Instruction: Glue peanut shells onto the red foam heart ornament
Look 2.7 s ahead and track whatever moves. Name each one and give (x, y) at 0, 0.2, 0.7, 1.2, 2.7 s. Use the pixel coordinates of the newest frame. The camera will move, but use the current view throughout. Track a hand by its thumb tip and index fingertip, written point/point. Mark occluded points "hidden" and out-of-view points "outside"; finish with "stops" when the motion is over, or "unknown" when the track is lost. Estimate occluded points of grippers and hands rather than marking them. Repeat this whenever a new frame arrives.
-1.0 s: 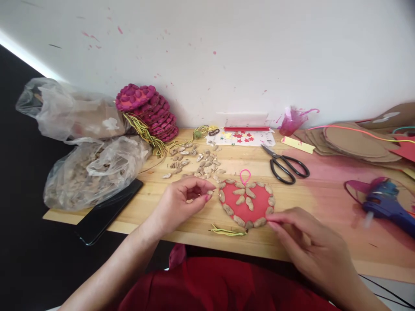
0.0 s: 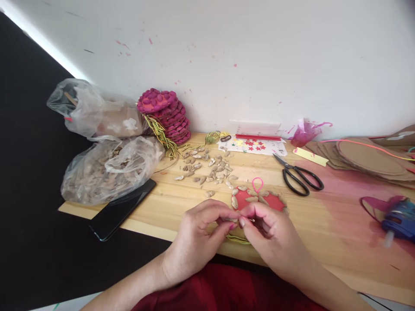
red foam heart ornament: (258, 206) (258, 206) (258, 206) (258, 206) (267, 207)
small peanut shell: (236, 220) (238, 221) (217, 209) (210, 211) (217, 197)
left hand: (233, 222)/(240, 218) (232, 220)/(241, 217) (216, 211)/(221, 208) (207, 211)/(219, 206) (217, 203)/(218, 189)
right hand: (240, 217)/(239, 223) (237, 213)/(239, 222) (236, 189)/(237, 201) (268, 198)/(262, 197) (270, 226)/(283, 192)

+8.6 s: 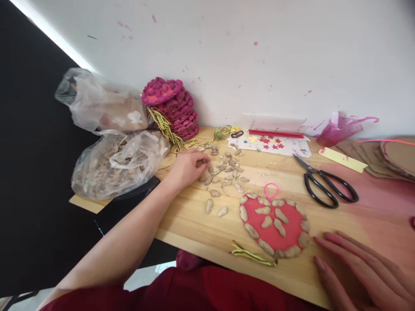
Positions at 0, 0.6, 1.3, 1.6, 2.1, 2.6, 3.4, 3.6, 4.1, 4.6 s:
plump peanut shell: (209, 206) (219, 212) (231, 218) (230, 220) (230, 220) (229, 220) hidden hidden hidden (231, 223)
left hand: (206, 164)/(210, 162) (228, 225)/(251, 218) (231, 223)/(241, 218) (229, 225)/(239, 219) (226, 228)/(240, 216) (225, 225)/(240, 219) (234, 223)/(239, 229) (233, 225)/(241, 231) (235, 226)/(242, 230) (234, 229)/(246, 218)
right hand: (319, 258)/(315, 240) (322, 262)/(318, 242) (321, 262)/(320, 244) (322, 263)/(320, 244) (321, 262)/(319, 243) (322, 263)/(321, 245) stops

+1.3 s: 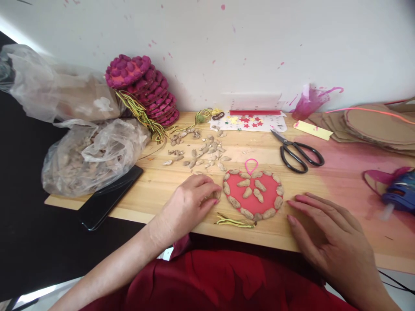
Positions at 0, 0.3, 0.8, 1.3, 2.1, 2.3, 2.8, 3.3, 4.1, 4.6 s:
plump peanut shell: (217, 195) (216, 197) (216, 197) (215, 197) hidden hidden hidden (217, 199) (208, 185) (203, 178)
left hand: (214, 198)/(223, 192) (213, 200)/(221, 193) (210, 202)/(221, 189) (208, 200)/(221, 192) (216, 197)/(222, 201) (216, 198)/(223, 202) (217, 199)/(225, 202) (217, 202)/(226, 190) (205, 186)/(207, 174) (198, 180)/(200, 169)

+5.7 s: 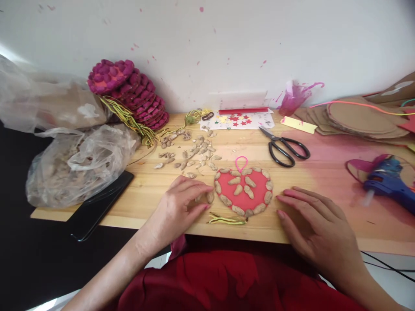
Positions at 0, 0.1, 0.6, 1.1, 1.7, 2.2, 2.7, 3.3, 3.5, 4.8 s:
plump peanut shell: (210, 197) (210, 197) (236, 201) (247, 202) stops
left hand: (206, 201)/(213, 189) (208, 201)/(216, 192) (233, 203)/(245, 197) (246, 201)/(252, 202) (248, 198)/(255, 201) (248, 200)/(255, 202) (248, 200)/(255, 201) (246, 199)/(256, 196) (213, 192)/(216, 191) (193, 204)/(207, 195)

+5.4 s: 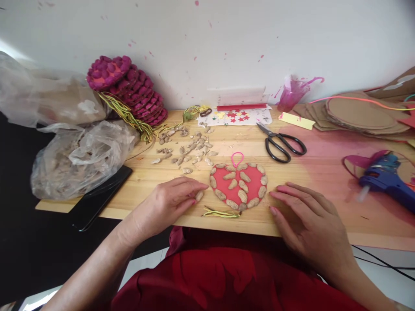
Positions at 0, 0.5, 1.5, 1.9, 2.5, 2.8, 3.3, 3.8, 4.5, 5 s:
blue hot glue gun: (385, 180) (385, 180) (385, 180) (385, 180) (385, 180) (385, 180) (385, 180) (385, 180) outside outside
small peanut shell: (199, 196) (234, 193) stops
left hand: (195, 198)/(207, 188) (231, 192)/(251, 184) (233, 189)/(248, 189) (234, 191)/(247, 190) (231, 192)/(248, 188) (222, 188)/(238, 183) (217, 202)/(227, 199) (210, 197)/(220, 191) (214, 198)/(221, 193) (211, 197)/(221, 195)
right hand: (274, 207)/(273, 193) (275, 209)/(273, 195) (274, 209)/(273, 195) (275, 209)/(273, 194) (276, 209)/(273, 194) (276, 209)/(273, 194) (278, 209)/(273, 197) outside outside outside

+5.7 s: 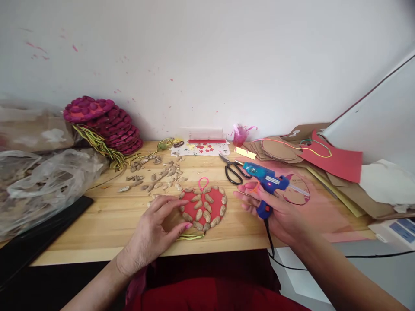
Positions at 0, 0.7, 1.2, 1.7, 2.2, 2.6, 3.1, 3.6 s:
blue hot glue gun: (266, 180) (247, 155) (248, 178) (249, 177) (247, 177) (247, 177) (254, 178) (252, 190)
black scissors: (233, 169) (233, 160) (242, 162) stops
oblong peanut shell: (209, 198) (209, 198) (209, 198) (209, 199) (209, 199) (209, 199) (206, 188) (206, 172)
left hand: (187, 221)/(187, 202) (191, 229)/(191, 201) (188, 217)/(187, 203) (207, 189)/(208, 195) (209, 193)/(208, 198) (209, 194)/(207, 199) (207, 184)/(209, 185) (205, 171)/(204, 174)
right hand: (256, 186)/(251, 185) (238, 156)/(235, 154) (236, 185)/(235, 186) (237, 184)/(236, 186) (235, 185)/(234, 186) (235, 185)/(233, 188) (244, 182)/(238, 187) (246, 197)/(233, 203)

